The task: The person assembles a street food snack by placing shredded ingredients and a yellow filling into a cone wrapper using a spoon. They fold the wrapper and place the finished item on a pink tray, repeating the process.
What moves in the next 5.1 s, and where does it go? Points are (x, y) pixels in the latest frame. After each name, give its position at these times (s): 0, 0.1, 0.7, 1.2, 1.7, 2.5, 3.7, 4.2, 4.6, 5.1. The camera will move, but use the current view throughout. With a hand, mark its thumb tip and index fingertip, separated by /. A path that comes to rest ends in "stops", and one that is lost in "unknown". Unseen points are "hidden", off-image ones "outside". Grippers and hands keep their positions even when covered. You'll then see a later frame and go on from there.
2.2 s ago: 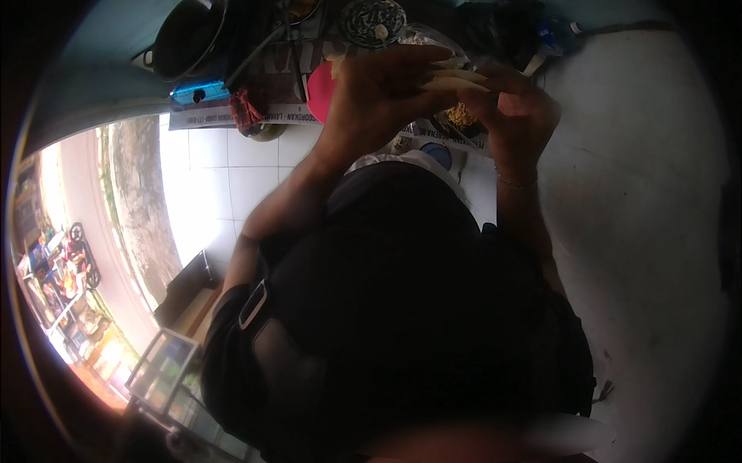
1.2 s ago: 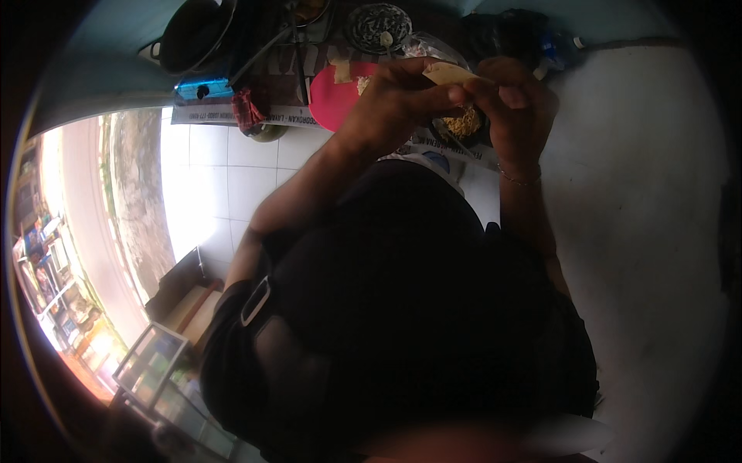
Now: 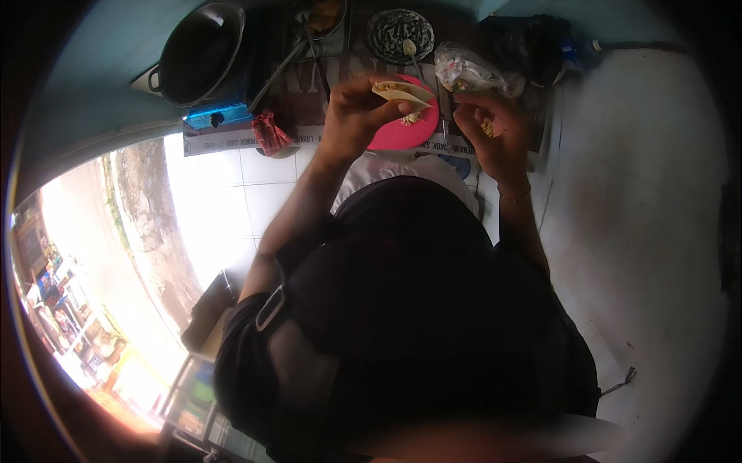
folded wrapper with yellow filling: (402, 93) (381, 89) (332, 70) (330, 68) (325, 71) (332, 34) (299, 59) (306, 50) (308, 28) (323, 18)
metal spoon with paste: (412, 53) (412, 53) (411, 53) (395, 29) (394, 36) (405, 24) (409, 81) (397, 83) (425, 33) (379, 17)
left hand: (409, 108)/(409, 87) (390, 100)/(390, 83) (340, 75)/(336, 67) (341, 72)/(336, 66) (332, 72)/(329, 71) (343, 44)/(337, 30) (298, 107)/(308, 36) (316, 69)/(308, 30) (318, 42)/(307, 15) (342, 34)/(326, 10)
right hand: (461, 116)/(460, 100) (442, 105)/(444, 93) (420, 76)/(423, 64) (404, 31)/(406, 33) (409, 39)/(406, 40) (453, 32)/(440, 21) (508, 67)/(483, 58) (501, 66)/(472, 54) (496, 58)/(475, 48) (465, 39)/(441, 26)

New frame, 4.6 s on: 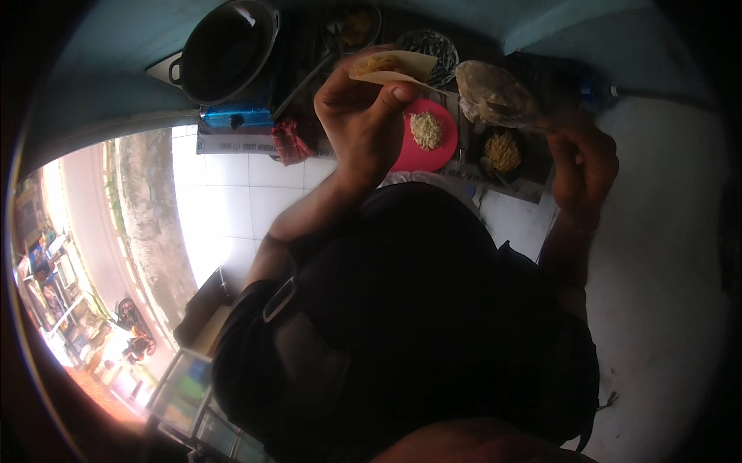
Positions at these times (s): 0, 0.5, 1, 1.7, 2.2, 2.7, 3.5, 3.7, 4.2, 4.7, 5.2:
folded wrapper with yellow filling: (394, 68) (408, 59) (390, 47) (374, 41) (379, 49) (372, 54) (385, 50) (403, 49) (405, 68) (393, 72) (406, 75)
metal spoon with paste: (501, 98) (462, 72) (455, 78) (461, 59) (451, 61) (442, 76) (453, 36) (474, 48) (480, 72) (484, 82) (517, 80)
left hand: (407, 90)/(391, 51) (429, 85)/(410, 50) (409, 65)/(400, 43) (368, 48)/(384, 43) (390, 55)/(386, 49) (385, 60)/(380, 55) (400, 60)/(390, 46) (416, 65)/(409, 44) (423, 90)/(418, 59) (412, 91)/(405, 63) (423, 96)/(420, 72)
right hand: (554, 133)/(539, 121) (532, 110)/(517, 96) (519, 117)/(508, 100) (484, 61)/(483, 62) (471, 58)/(468, 58) (457, 73)/(452, 71) (489, 60)/(474, 54) (532, 73)/(517, 61) (557, 108)/(545, 102) (555, 125)/(543, 115) (600, 114)/(593, 93)

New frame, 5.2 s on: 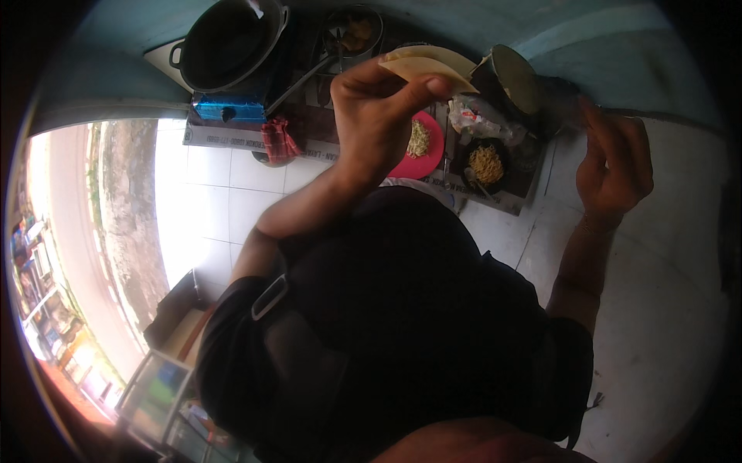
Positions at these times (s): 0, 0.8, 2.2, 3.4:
folded wrapper with yellow filling: (429, 66) (448, 70) (467, 79) (381, 60)
metal spoon with paste: (518, 83) (537, 82) (543, 76) (418, 84)
left hand: (443, 85)/(440, 65) (464, 92)/(464, 70) (457, 85)/(476, 81) (383, 57)/(391, 60)
right hand: (588, 116)/(583, 96) (650, 122)/(627, 101) (657, 122)/(624, 85) (422, 108)/(427, 100)

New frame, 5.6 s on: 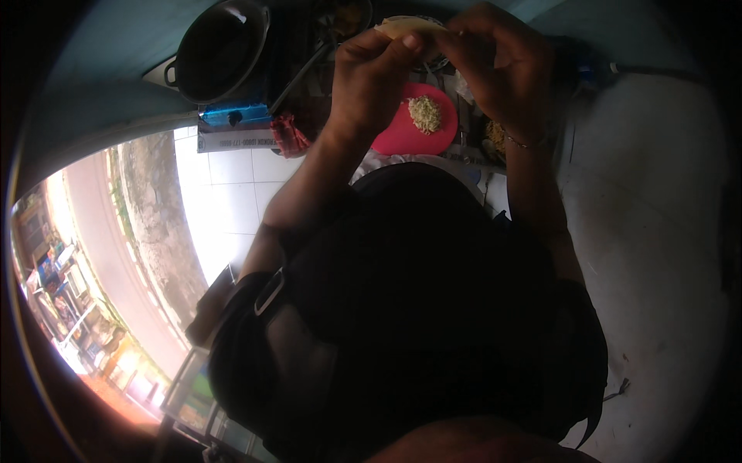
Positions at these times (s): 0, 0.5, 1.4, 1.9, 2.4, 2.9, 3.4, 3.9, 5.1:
folded wrapper with yellow filling: (408, 28) (407, 43) (377, 59) (377, 94) stops
thin empty pastry wrapper: hidden hidden (338, 117) (338, 123) (338, 127) (338, 130) (340, 158) (342, 152) (337, 152)
left hand: (416, 39)/(431, 32) (413, 57)/(426, 48) (328, 83)/(325, 68) (351, 119)/(350, 105) (356, 112)/(351, 101) (338, 128)/(333, 120) (338, 155)/(335, 147) (341, 149)/(338, 141) (335, 149)/(332, 140)
right hand: (443, 27)/(456, 33) (441, 54)/(446, 39) (391, 54)/(396, 49) (379, 91)/(383, 90) (386, 100)/(394, 93) (398, 119)/(404, 107) (395, 109)/(398, 107) (404, 111)/(408, 111) (417, 102)/(417, 102)

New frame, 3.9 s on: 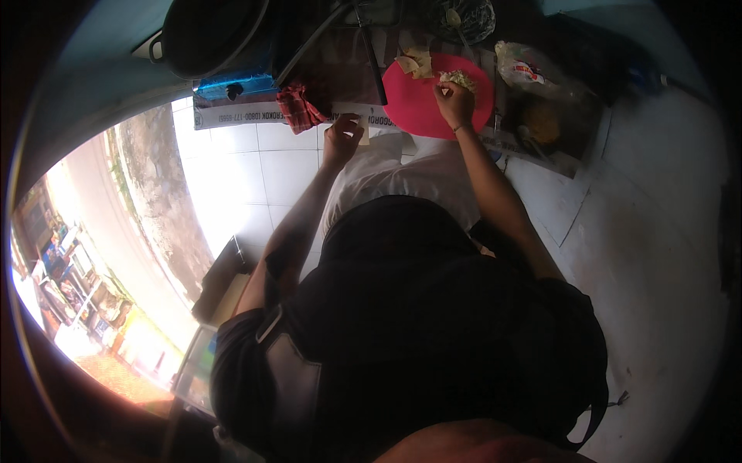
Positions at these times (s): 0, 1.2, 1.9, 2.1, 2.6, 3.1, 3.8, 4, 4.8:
thin empty pastry wrapper: (361, 131) (356, 131) (386, 124) (412, 104) (429, 113) (390, 126) (386, 124) (394, 119) (372, 135)
left hand: (361, 127)/(357, 118) (354, 129)/(350, 118) (396, 109)/(390, 105) (418, 96)/(415, 93) (421, 107)/(420, 110) (386, 120)/(382, 120) (379, 120)/(378, 119) (387, 111)/(385, 112) (363, 131)/(364, 129)
right hand: (434, 87)/(438, 87) (452, 81)/(451, 79) (436, 93)/(438, 84) (441, 109)/(447, 99) (442, 119)/(456, 105) (430, 85)/(431, 77) (461, 83)/(478, 73) (506, 89)/(526, 80) (442, 82)/(442, 78)

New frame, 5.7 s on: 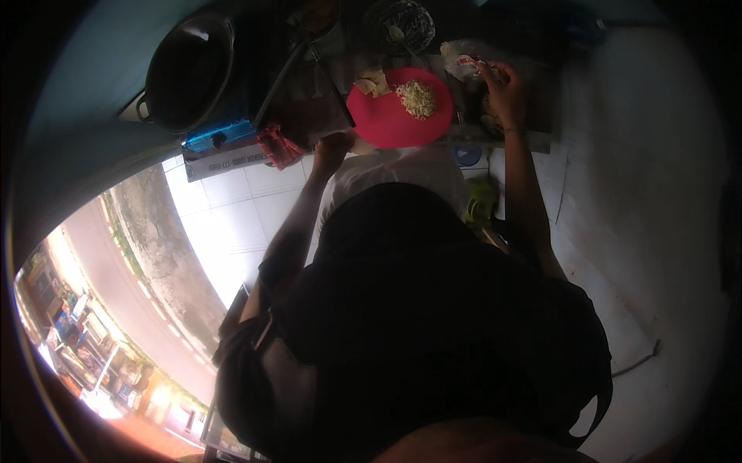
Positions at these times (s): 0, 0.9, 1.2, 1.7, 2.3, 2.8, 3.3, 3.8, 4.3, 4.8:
thin empty pastry wrapper: (361, 145) (369, 137) (385, 126) (411, 99) (430, 92) (415, 85) (442, 119) (439, 126) (462, 126) (489, 128)
left hand: (351, 141)/(348, 143) (360, 133)/(357, 130) (373, 117)/(374, 116) (399, 103)/(400, 95) (432, 109)/(440, 92) (407, 95)/(409, 84) (426, 113)/(431, 106) (423, 121)/(428, 113) (442, 115)/(447, 110) (473, 113)/(478, 110)
right hand: (477, 66)/(483, 66) (469, 70)/(467, 63) (476, 77)/(477, 69) (467, 68)/(468, 64) (451, 130)/(441, 90) (468, 122)/(464, 83) (440, 107)/(427, 66) (469, 99)/(462, 81) (473, 119)/(477, 114) (502, 118)/(502, 114)

